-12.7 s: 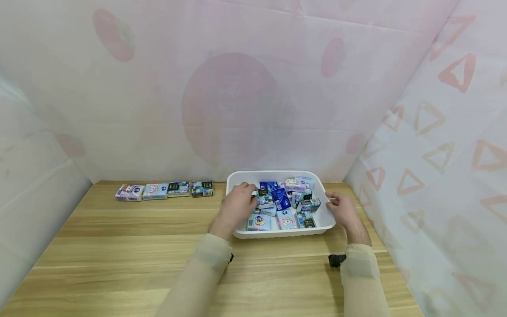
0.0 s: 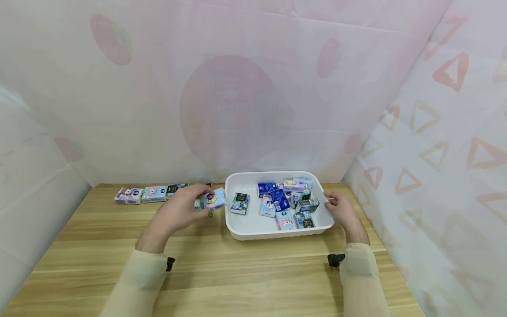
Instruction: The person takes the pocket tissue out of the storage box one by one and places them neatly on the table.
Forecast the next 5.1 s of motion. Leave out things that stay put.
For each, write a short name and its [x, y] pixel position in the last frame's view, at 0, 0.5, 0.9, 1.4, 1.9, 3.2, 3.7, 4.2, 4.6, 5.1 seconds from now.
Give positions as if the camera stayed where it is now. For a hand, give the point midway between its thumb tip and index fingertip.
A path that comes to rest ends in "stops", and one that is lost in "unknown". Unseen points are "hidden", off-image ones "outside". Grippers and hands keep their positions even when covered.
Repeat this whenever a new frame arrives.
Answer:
light blue cartoon tissue pack: [212, 199] [190, 199] [177, 199] [172, 206] [172, 213] hidden [175, 209] stops
left hand: [206, 202] [184, 201] [173, 202] [167, 209] [168, 215] [191, 204] [213, 209] [228, 208] [240, 205] [244, 203]

